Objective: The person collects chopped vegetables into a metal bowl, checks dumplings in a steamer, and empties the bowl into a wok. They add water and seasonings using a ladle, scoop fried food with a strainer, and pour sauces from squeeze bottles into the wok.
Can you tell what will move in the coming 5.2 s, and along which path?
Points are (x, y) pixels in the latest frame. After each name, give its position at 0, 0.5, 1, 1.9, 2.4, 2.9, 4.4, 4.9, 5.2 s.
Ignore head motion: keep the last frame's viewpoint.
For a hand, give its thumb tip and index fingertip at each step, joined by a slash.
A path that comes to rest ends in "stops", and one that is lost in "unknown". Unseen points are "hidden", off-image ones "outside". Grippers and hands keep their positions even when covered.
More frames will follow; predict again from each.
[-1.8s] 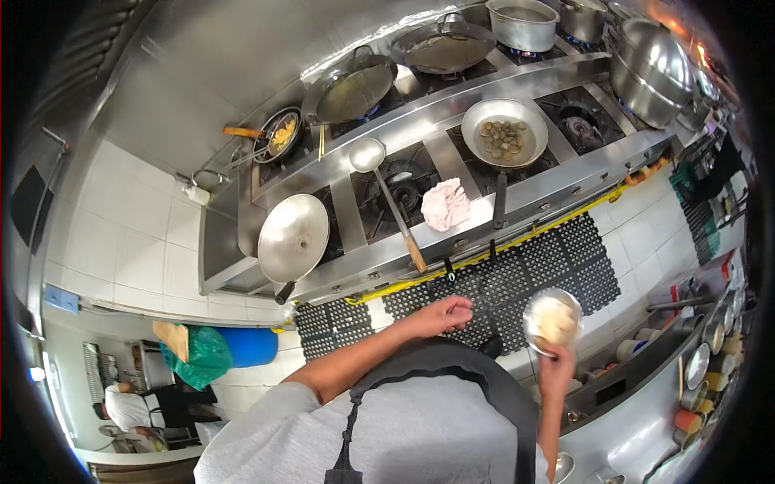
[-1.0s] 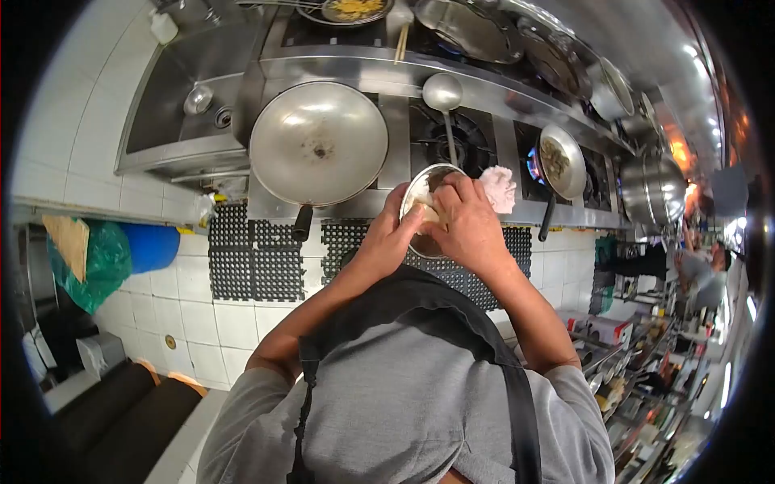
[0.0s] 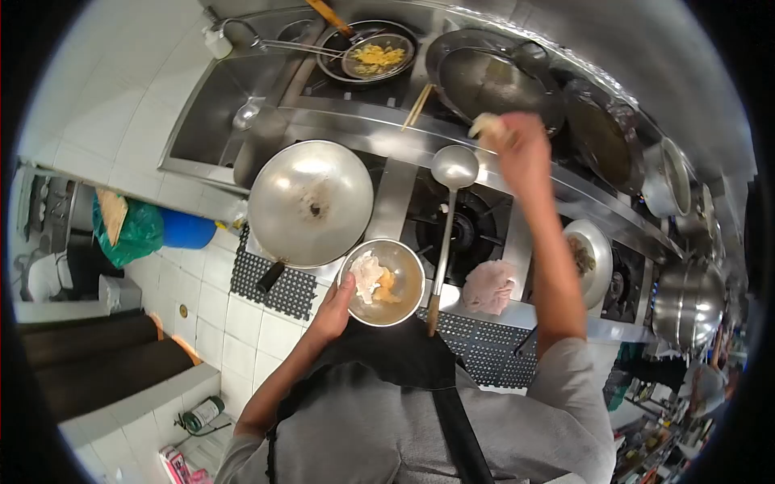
small steel bowl dusted with flour: (381, 282) (364, 263) (352, 263) (361, 272) (386, 272) (369, 281) (338, 255) (194, 249) (188, 224)
pale yellow floured food piece: (488, 127) (484, 116) (486, 106) (486, 106) (486, 106) (486, 106) hidden hidden hidden
white floured food piece: (366, 275) (334, 264) (312, 273) (328, 284) (478, 135) (507, 102) hidden hidden hidden
orange battered food piece: (385, 288) (356, 277) (349, 287) (335, 307) (377, 288) (362, 288) (503, 104) hidden hidden
left hand: (348, 275)/(354, 271) (310, 270)/(323, 265) (287, 276)/(307, 260) (300, 270)/(322, 259) (335, 260)/(348, 254) (317, 272)/(327, 273) (275, 253)/(303, 246) (148, 262)/(168, 251) (144, 227)/(163, 220)
right hand: (490, 133)/(503, 123) (468, 122)/(471, 112) (313, 287)/(314, 260) (340, 288)/(333, 272) (481, 141)/(482, 127) (508, 91)/(509, 88) (506, 111)/(510, 105) (353, 157)/(353, 133) (291, 206)/(295, 187)

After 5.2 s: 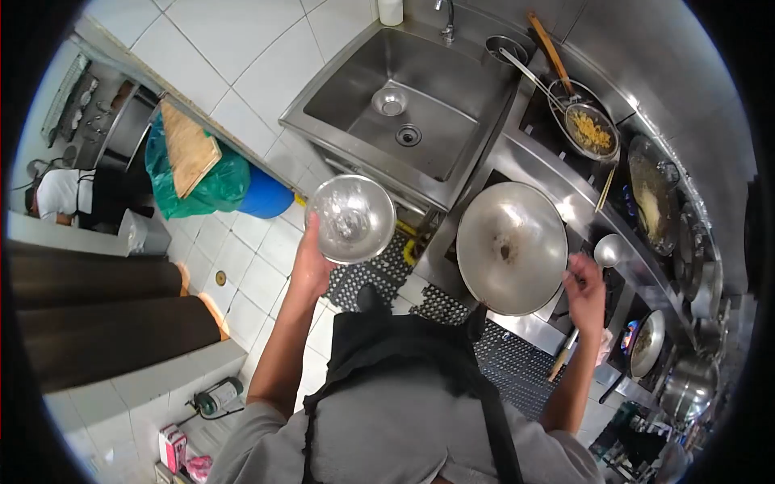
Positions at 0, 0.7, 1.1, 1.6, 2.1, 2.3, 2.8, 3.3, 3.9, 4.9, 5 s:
small steel bowl dusted with flour: (350, 219) (339, 139) (386, 110) (408, 91) (446, 96) (418, 107) (381, 101) (381, 101) hidden hidden hidden
left hand: (313, 216)/(337, 211) (334, 115)/(348, 133) (375, 70)/(382, 89) (390, 53)/(391, 65) (422, 61)/(426, 76) (408, 80)/(403, 89) (430, 48)/(436, 55) (402, 130)/(406, 136) outside/(402, 482) outside/(490, 478) outside/(490, 483)
right hand: (570, 275)/(576, 258) (452, 177)/(463, 157) (430, 84)/(437, 79) (444, 47)/(446, 54) (450, 39)/(452, 42) (430, 27)/(426, 32) (424, 37)/(429, 41) (414, 242)/(410, 250) outside/(324, 482) outside outside

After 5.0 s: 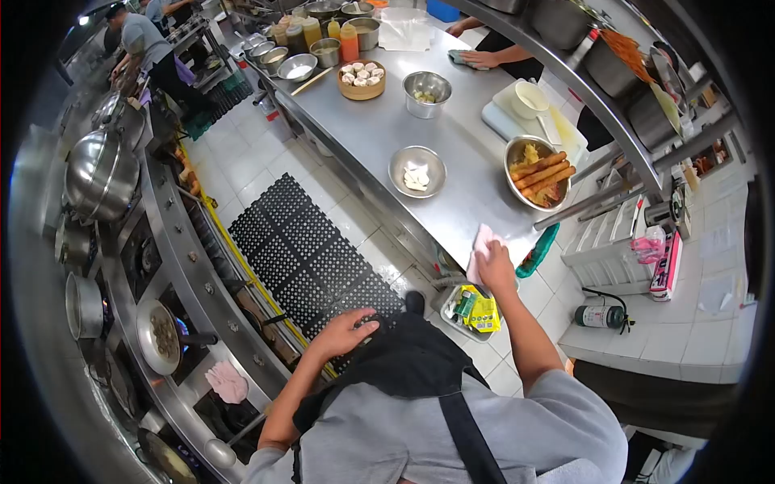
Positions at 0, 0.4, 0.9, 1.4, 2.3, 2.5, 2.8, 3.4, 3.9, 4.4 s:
folded pink cloth: (482, 253) (493, 234) stops
steel bowl with sliced vegetables: (417, 172) (417, 172) (384, 185) (335, 192) (414, 77) (452, 48) (486, 33) (525, 32) (525, 27) (509, 31)
handful of red onion slices: hidden hidden hidden hidden hidden hidden hidden (520, 11) (516, 22) (502, 26)
left hand: (376, 326)/(372, 314) (363, 271)/(360, 266) (373, 182)/(369, 183) (319, 199)/(320, 193) (382, 63)/(396, 73) (418, 30)/(434, 46) (457, 11)/(469, 31) (499, 9)/(508, 30) (498, 3)/(507, 24) (480, 6)/(492, 29)
right hand: (479, 253)/(489, 244) (468, 193)/(485, 191) (410, 169)/(409, 168) outside (564, 15)/(557, 14) (555, 18)/(552, 18) (564, 11)/(565, 14) outside outside (621, 33)/(624, 38)

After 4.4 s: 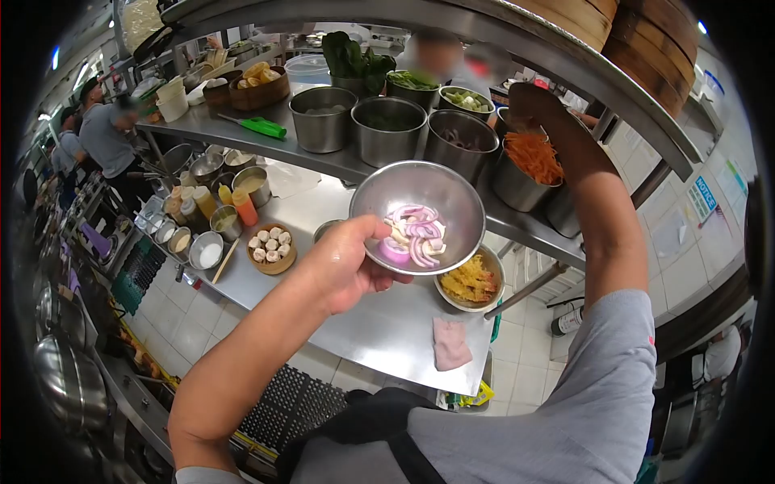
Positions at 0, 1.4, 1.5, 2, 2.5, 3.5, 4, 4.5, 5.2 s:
steel bowl with sliced vegetables: (417, 218) (337, 289) (309, 317) (300, 442) (359, 467) (379, 459) (376, 463) outside (284, 466)
handful of red onion slices: (413, 235) (331, 303) (302, 333) (303, 450) (360, 475) (377, 465) (376, 467) outside (287, 465)
left hand: (385, 225)/(401, 234) (321, 298)/(333, 298) (299, 326)/(315, 325) (301, 461)/(292, 453) outside outside outside outside (290, 479)/(293, 476)
right hand: (518, 116)/(521, 119) (360, 282)/(340, 277) (331, 318)/(314, 320) (279, 427)/(282, 417) (340, 463)/(348, 452) (363, 450)/(371, 437) (361, 451)/(368, 441) (347, 482)/(359, 469) (277, 447)/(291, 436)

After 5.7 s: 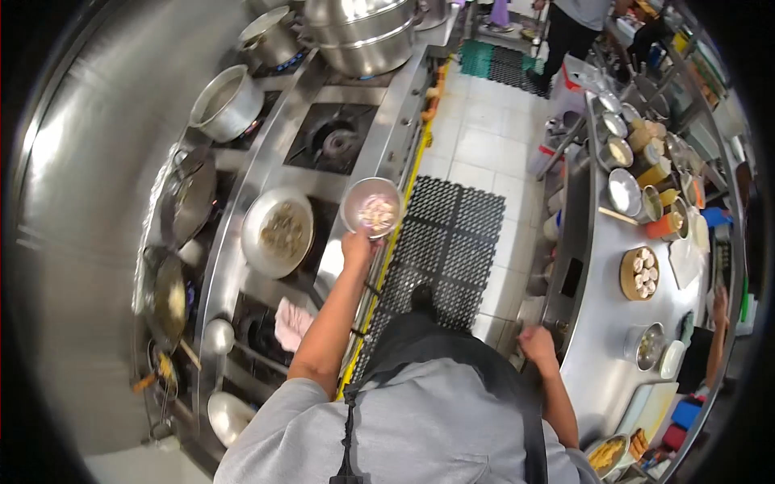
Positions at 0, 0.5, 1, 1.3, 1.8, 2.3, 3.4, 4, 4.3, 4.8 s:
steel bowl with sliced vegetables: (372, 208) (338, 181) stops
handful of red onion slices: (375, 213) (342, 186) stops
bamboo basket of dumplings: (639, 273) (639, 273) (638, 277) (652, 276) (613, 101) outside hidden hidden hidden hidden
domed steel steamer lid: (357, 15) (357, 15) (357, 15) (357, 15) (354, 14) (303, 12) (329, 11) (356, 13) (348, 12) (348, 6)
left hand: (366, 228)/(371, 228) (354, 195)/(365, 210) (467, 134)/(467, 142) (426, 13)/(425, 17) outside outside outside outside outside outside
right hand: (523, 336)/(526, 336) (629, 304)/(619, 307) (632, 299)/(629, 302) (647, 300)/(648, 313) (641, 107)/(640, 123) outside outside/(390, 0) (521, 114)/(524, 119) (535, 126)/(537, 130) (536, 144)/(537, 150)

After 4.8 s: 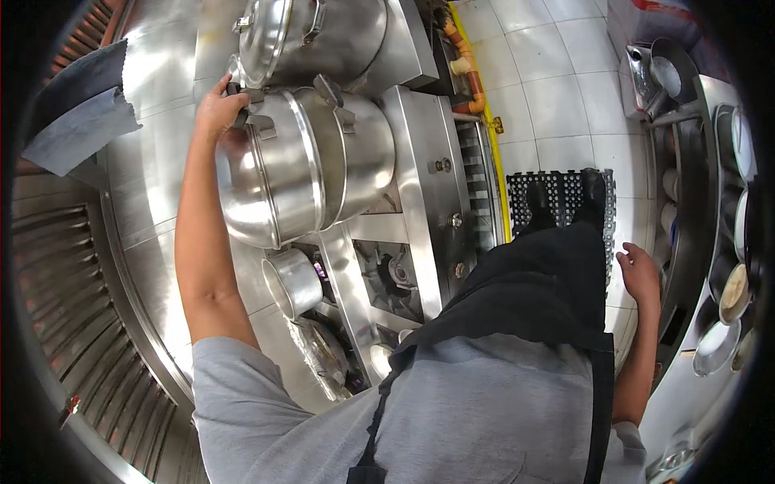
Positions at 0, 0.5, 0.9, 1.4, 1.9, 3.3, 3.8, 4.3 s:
domed steel steamer lid: (266, 167) (275, 167) (275, 169) (266, 174) (247, 205) (245, 207) (279, 160) (272, 177)
left hand: (244, 98)/(231, 79) (276, 84)/(259, 66) (209, 165)/(208, 161) (182, 195)/(186, 189) (172, 222)/(179, 213) (174, 239)/(176, 226) (202, 189)/(196, 184) (523, 391)/(528, 390)
right hand: (622, 255)/(628, 246) (626, 256)/(632, 246) (623, 243)/(630, 229) (590, 235)/(598, 218) (565, 243)/(570, 227) (279, 155)/(278, 145) (420, 255)/(418, 235) (492, 269)/(484, 253)

